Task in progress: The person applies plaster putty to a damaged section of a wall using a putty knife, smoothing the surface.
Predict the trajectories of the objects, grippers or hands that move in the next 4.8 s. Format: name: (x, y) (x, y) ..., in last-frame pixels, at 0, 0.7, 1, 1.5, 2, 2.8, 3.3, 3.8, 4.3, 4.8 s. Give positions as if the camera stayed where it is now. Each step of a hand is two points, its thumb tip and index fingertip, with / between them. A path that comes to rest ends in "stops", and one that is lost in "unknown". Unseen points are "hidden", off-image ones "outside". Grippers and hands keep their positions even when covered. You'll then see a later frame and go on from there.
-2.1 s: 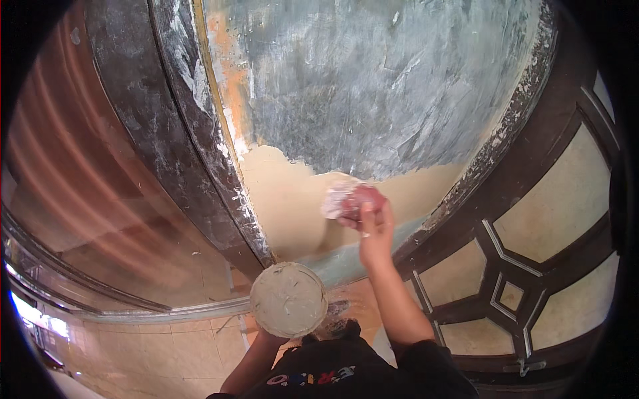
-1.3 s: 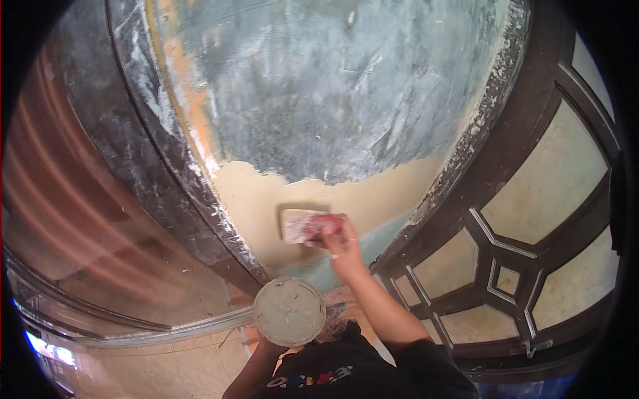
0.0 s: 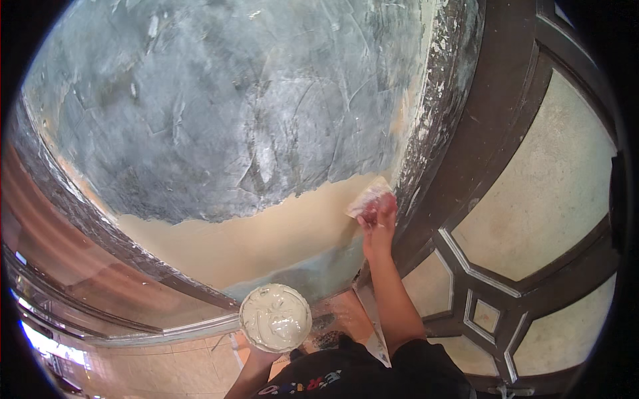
red putty knife: (371, 201) (343, 269) (292, 277) (260, 297) (241, 263) (228, 245) (257, 236) (293, 228) (308, 223) (267, 234)
round tub of putty: (276, 318) hidden hidden hidden (245, 315) (226, 320) hidden hidden hidden hidden
right hand: (376, 206)/(381, 196) (350, 261)/(341, 244) (301, 270)/(284, 258) (263, 283)/(245, 270) (248, 259)/(244, 244) (233, 249)/(230, 235) (256, 242)/(262, 227) (296, 233)/(304, 221) (309, 225)/(320, 212) (269, 233)/(275, 219)

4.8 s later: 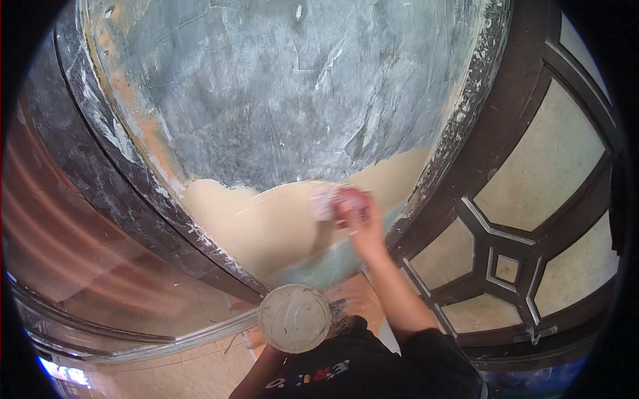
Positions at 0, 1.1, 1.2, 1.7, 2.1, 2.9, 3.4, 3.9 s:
red putty knife: (339, 204) (390, 195) (403, 183) (402, 178) (408, 188) (371, 269) (359, 235) (360, 189)
round tub of putty: hidden hidden hidden hidden (354, 271) hidden hidden (314, 298)
right hand: (344, 203)/(345, 190) (395, 193)/(396, 184) (406, 183)/(409, 175) (406, 180)/(407, 174) (418, 187)/(417, 177) (370, 252)/(356, 235) (371, 230)/(361, 211) (374, 185)/(375, 175)

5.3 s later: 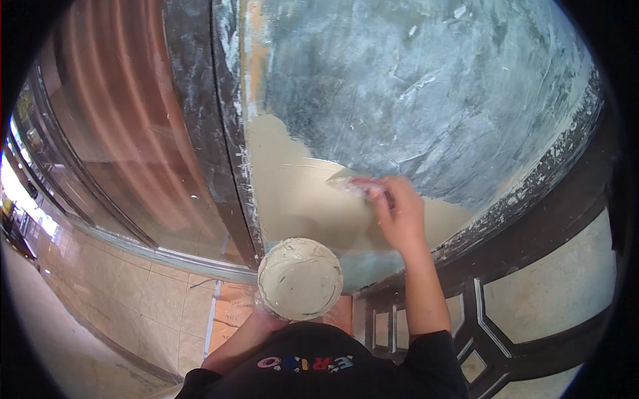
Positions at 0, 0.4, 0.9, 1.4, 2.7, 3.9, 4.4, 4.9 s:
red putty knife: (359, 187) (353, 162) (293, 186) (306, 205) (315, 257) (391, 201) (419, 184) (382, 203)
round tub of putty: (300, 279) (270, 280) (250, 277) (245, 274) hidden (301, 274) (293, 275) (285, 275)
left hand: (265, 265)/(298, 254) (252, 269)/(277, 255) (245, 285)/(255, 256) (242, 280)/(250, 257) unknown
right hand: (380, 189)/(386, 182) (364, 172)/(369, 162) (324, 179)/(328, 169) (323, 209)/(326, 203) (326, 252)/(318, 234) (406, 205)/(409, 196) (426, 191)/(430, 184) (407, 202)/(409, 195)

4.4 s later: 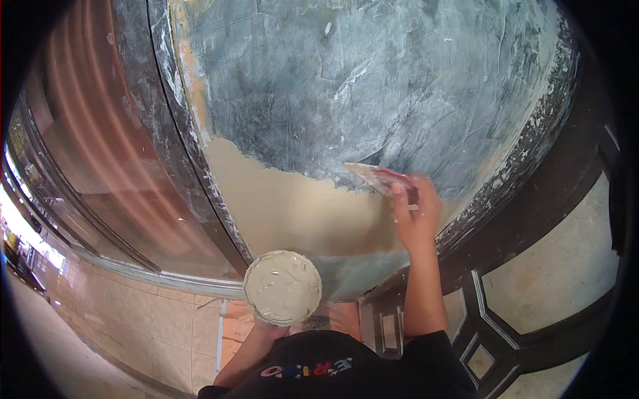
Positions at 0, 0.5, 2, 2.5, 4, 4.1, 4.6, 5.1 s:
red putty knife: (384, 182) (349, 206) (323, 207) (353, 229) (366, 285) (372, 271) (371, 275) (348, 251)
round tub of putty: (278, 285) (269, 286) (261, 292) (274, 288) (344, 292) (354, 290) (334, 287) (302, 288)
right hand: (393, 188)/(397, 180) (374, 202)/(376, 195) (345, 217)/(337, 208) (368, 231)/(375, 219) (371, 275)/(363, 261) (374, 267)/(368, 252) (378, 265)/(371, 249) (354, 247)/(354, 231)

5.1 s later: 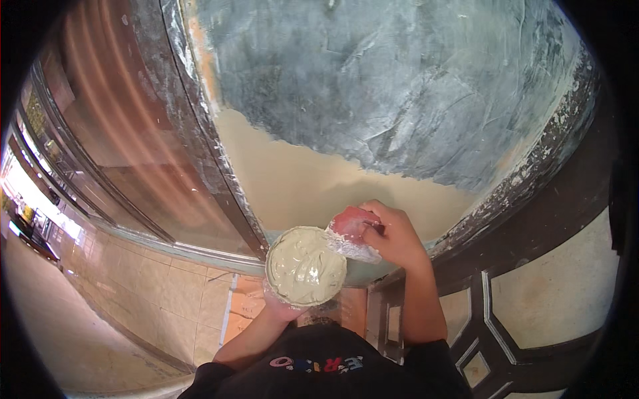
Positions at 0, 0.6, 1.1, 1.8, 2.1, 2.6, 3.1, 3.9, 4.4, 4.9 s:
red putty knife: (354, 232) (344, 239) (307, 186) (333, 189) (366, 191) (368, 192) (393, 219) (418, 204) (367, 234) (295, 259)
round tub of putty: (306, 266) (278, 254) (267, 256) (276, 262) (273, 263) (280, 262) (291, 267) (307, 266) (288, 258) (287, 252)
left hand: (272, 260)/(304, 245) (247, 244)/(278, 233) (240, 241)/(270, 235) (257, 244)/(284, 246) (258, 267)/(277, 251) (254, 262)/(287, 252) (266, 249)/(294, 249) (281, 254)/(307, 244) (256, 253)/(286, 238) (260, 248)/(294, 235)
right hand: (361, 229)/(362, 212) (349, 241)/(353, 234) (314, 189)/(319, 182) (340, 194)/(348, 186) (374, 190)/(378, 186) (371, 190)/(376, 188) (408, 218)/(413, 215) (430, 207)/(432, 205) (378, 236)/(385, 226) (303, 249)/(295, 232)

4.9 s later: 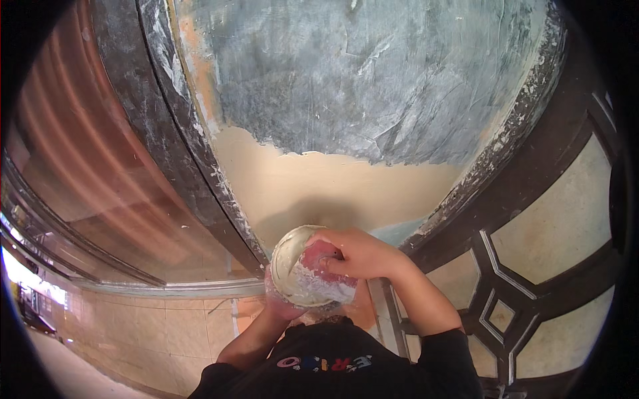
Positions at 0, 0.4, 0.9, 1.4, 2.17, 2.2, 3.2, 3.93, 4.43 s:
red putty knife: (323, 271) (333, 258) (374, 248) (355, 198) (340, 207) (340, 201) (351, 215) (338, 219) (339, 233)
round tub of putty: (309, 266) (299, 267) (286, 276) (275, 280) (279, 285) stops
left hand: (281, 270)/(308, 248) (262, 259)/(295, 247) (267, 293)/(283, 262) (249, 281)/(275, 266) (255, 275)/(278, 265) (254, 274)/(277, 265) (253, 274)/(280, 268) (256, 273)/(284, 268) (263, 283)/(280, 267)
right hand: (329, 259)/(315, 244) (343, 255)/(337, 239) (381, 253)/(381, 243) (370, 206)/(366, 196) (356, 213)/(350, 203) (356, 209)/(350, 198) (364, 218)/(360, 208) (350, 223)/(349, 214) (351, 233)/(345, 226)

